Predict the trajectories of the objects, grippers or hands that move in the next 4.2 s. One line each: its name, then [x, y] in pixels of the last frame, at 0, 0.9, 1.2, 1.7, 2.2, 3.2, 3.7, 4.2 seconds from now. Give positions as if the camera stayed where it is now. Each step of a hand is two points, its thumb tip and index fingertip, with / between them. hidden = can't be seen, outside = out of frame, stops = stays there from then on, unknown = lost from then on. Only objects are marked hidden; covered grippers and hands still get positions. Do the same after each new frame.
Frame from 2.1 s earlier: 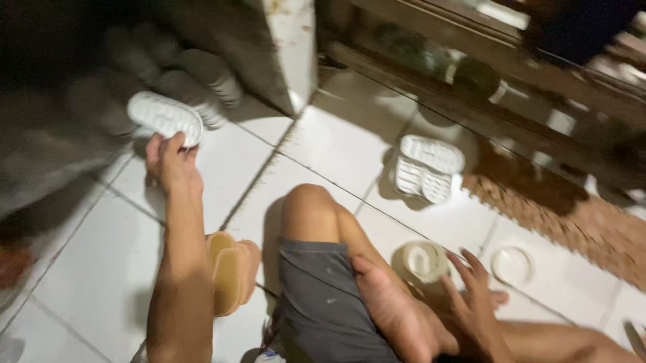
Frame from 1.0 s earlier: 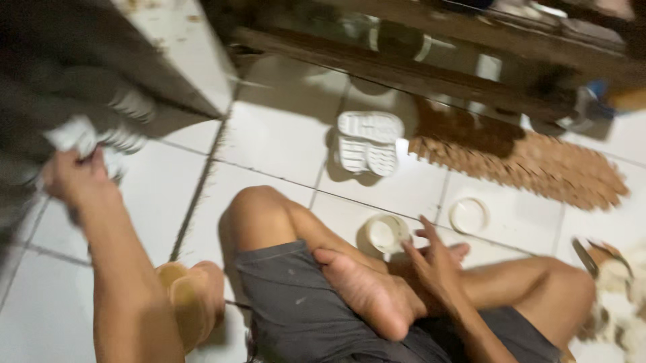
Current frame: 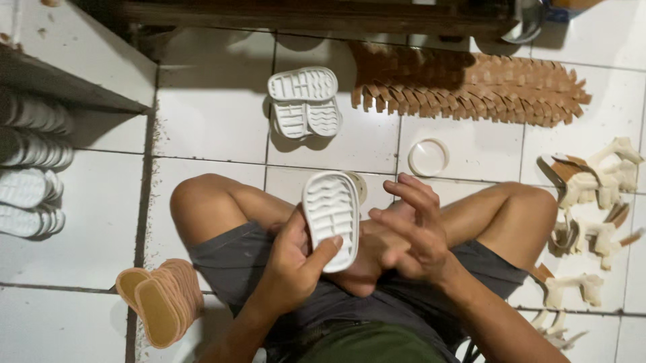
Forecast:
white ribbed shoe sole: [331, 220] [377, 203] [238, 191] [321, 228] [363, 247] [343, 192] [311, 192] [342, 210]
left hand: [340, 239]/[337, 201] [361, 222]/[357, 191] [238, 186]/[240, 170] [322, 240]/[322, 209] [366, 254]/[363, 220] [356, 208]/[343, 176] [335, 207]/[312, 169] [315, 195]/[349, 182]
right hand: [382, 252]/[377, 211] [356, 296]/[342, 248] [337, 220]/[341, 183] [372, 226]/[372, 211] [403, 291]/[383, 212] [391, 302]/[375, 244] [395, 277]/[368, 227] [346, 293]/[343, 227]

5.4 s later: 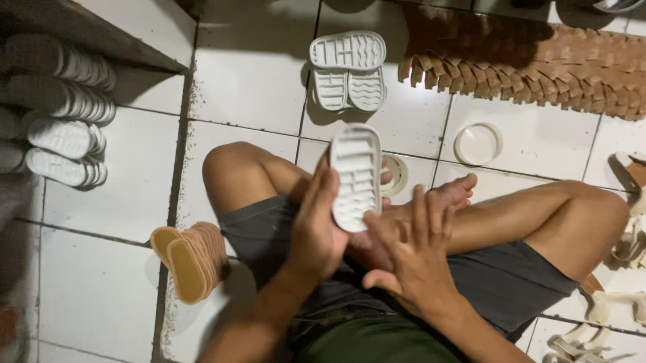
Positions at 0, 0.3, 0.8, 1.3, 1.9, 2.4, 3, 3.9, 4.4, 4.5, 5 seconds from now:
white ribbed shoe sole: [355, 177] [380, 225] [373, 227] [353, 145] [350, 88] stops
white ribbed shoe sole: [55, 166] [55, 166] [55, 166] [55, 166] [55, 166] [31, 162] outside [376, 219] [407, 230] [400, 210] [430, 187]
left hand: [322, 174]/[348, 144] [366, 234]/[372, 191] [356, 217]/[376, 189] [312, 128]/[324, 119] [290, 71]/[270, 57] [17, 109]/[26, 119] [2, 128]/outside [380, 245]/[384, 217] [431, 259]/[435, 226] [418, 241]/[418, 202] [416, 224]/[422, 179]
right hand: [360, 282]/[367, 214] [393, 269]/[403, 195] [364, 261]/[368, 197] [421, 140]/[414, 121] [396, 86]/[408, 69] [408, 130]/[422, 109] [386, 198]/[385, 172] [449, 295]/[438, 225] [460, 310]/[454, 214] [445, 328]/[436, 244] [441, 296]/[394, 233]

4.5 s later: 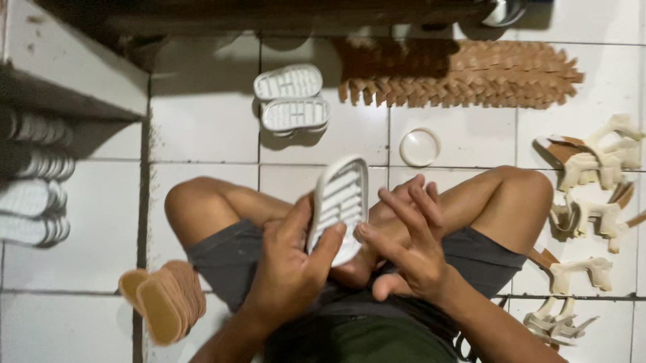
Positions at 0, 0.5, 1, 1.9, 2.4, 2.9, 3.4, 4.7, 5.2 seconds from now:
white ribbed shoe sole: [339, 210] [359, 184] [257, 220] [346, 230] [350, 207] [322, 181] [351, 205] [336, 235] [329, 246]
left hand: [341, 227]/[339, 195] [335, 212]/[333, 173] [242, 211]/[248, 187] [336, 240]/[335, 191] [342, 218]/[339, 169] [321, 198]/[307, 158] [306, 196]/[331, 162] [300, 242]/[320, 200] [296, 234]/[326, 209]
right hand: [378, 302]/[363, 229] [373, 275]/[333, 229] [334, 213]/[340, 184] [365, 253]/[352, 188] [359, 268]/[353, 198] [341, 274]/[345, 214] [346, 275]/[325, 216] [343, 268]/[344, 191] [328, 272]/[321, 210]

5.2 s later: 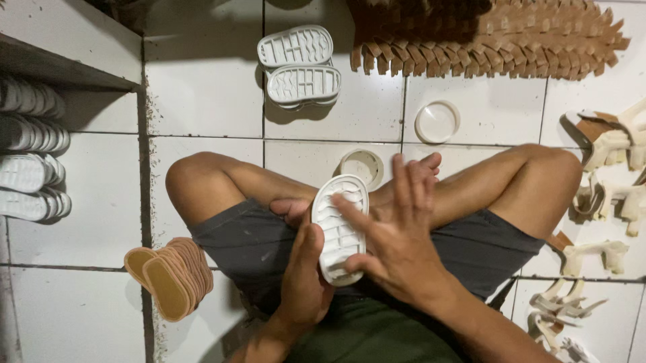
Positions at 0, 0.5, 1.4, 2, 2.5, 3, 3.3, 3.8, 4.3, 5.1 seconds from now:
white ribbed shoe sole: [340, 229] [313, 160] [280, 68] stops
white ribbed shoe sole: [20, 205] [20, 205] [20, 205] [9, 205] outside [251, 199] [282, 191] [331, 215] [337, 165] [285, 192]
left hand: [310, 223]/[340, 195] [251, 160]/[291, 131] [164, 182]/[182, 162] outside outside [230, 193]/[232, 168] [248, 196]/[262, 163] [326, 240]/[328, 193] [329, 193]/[316, 148] [265, 197]/[267, 171]
right hand: [344, 264]/[336, 196] [312, 242]/[326, 176] [262, 121]/[286, 64] [373, 166]/[400, 132] [337, 168]/[355, 129] [320, 184]/[321, 143] [341, 189]/[344, 165] [375, 281]/[345, 192] [327, 290]/[328, 219] [344, 190]/[352, 166]

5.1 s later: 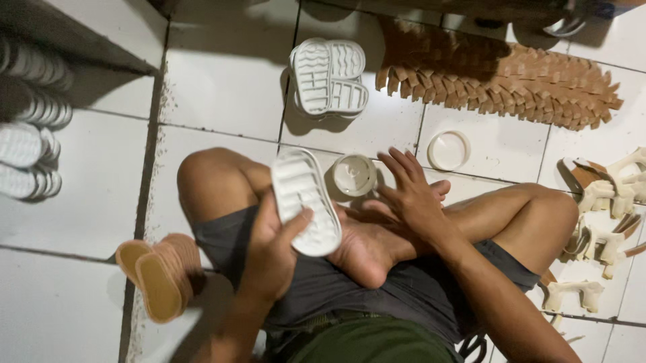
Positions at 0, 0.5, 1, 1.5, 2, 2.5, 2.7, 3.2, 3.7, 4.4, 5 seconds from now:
white ribbed shoe sole: [306, 203] [367, 236] [403, 217] [359, 179] [370, 208] [357, 211] [353, 212] [365, 221] [362, 233] [341, 207] [363, 79]
left hand: [307, 211]/[307, 183] [373, 250]/[374, 216] [397, 229]/[391, 179] [381, 203]/[359, 165] [343, 196]/[378, 178] [340, 192]/[360, 163] [342, 196]/[359, 169] [350, 227]/[355, 183] [344, 238]/[356, 211] [317, 191]/[351, 173] [322, 173]/[324, 148]
right hand: [366, 208]/[375, 185] [425, 293]/[400, 206] [423, 279]/[413, 208] [392, 298]/[381, 230] [378, 259]/[367, 221] [348, 279]/[360, 206] [347, 257]/[360, 185] [374, 284]/[387, 208] [367, 275]/[365, 210] [365, 288]/[379, 220] [348, 113]/[409, 74]

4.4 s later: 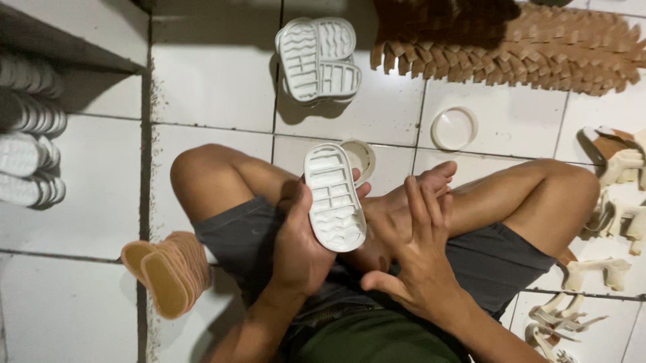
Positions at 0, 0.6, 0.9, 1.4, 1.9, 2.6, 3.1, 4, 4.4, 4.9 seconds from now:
white ribbed shoe sole: [334, 198] [352, 59] [339, 58] stops
white ribbed shoe sole: [17, 154] [17, 154] [17, 154] [17, 154] [3, 150] [45, 113] [223, 185] [361, 222] [368, 194] [330, 171]
left hand: [300, 184]/[338, 162] [303, 165]/[308, 137] [255, 166]/[267, 148] [126, 162]/[141, 170] [15, 124]/outside [31, 167]/[15, 171] [216, 210]/[177, 188] [383, 264]/[383, 213] [388, 240]/[371, 180] [320, 210]/[302, 166]
right hand: [357, 284]/[366, 212] [334, 96]/[397, 48] [320, 100]/[365, 47] [351, 157]/[386, 112] [371, 171]/[407, 131] [363, 179]/[368, 148] [336, 193]/[340, 151] outside/[409, 266] [437, 357]/[415, 261] [385, 240]/[362, 219]

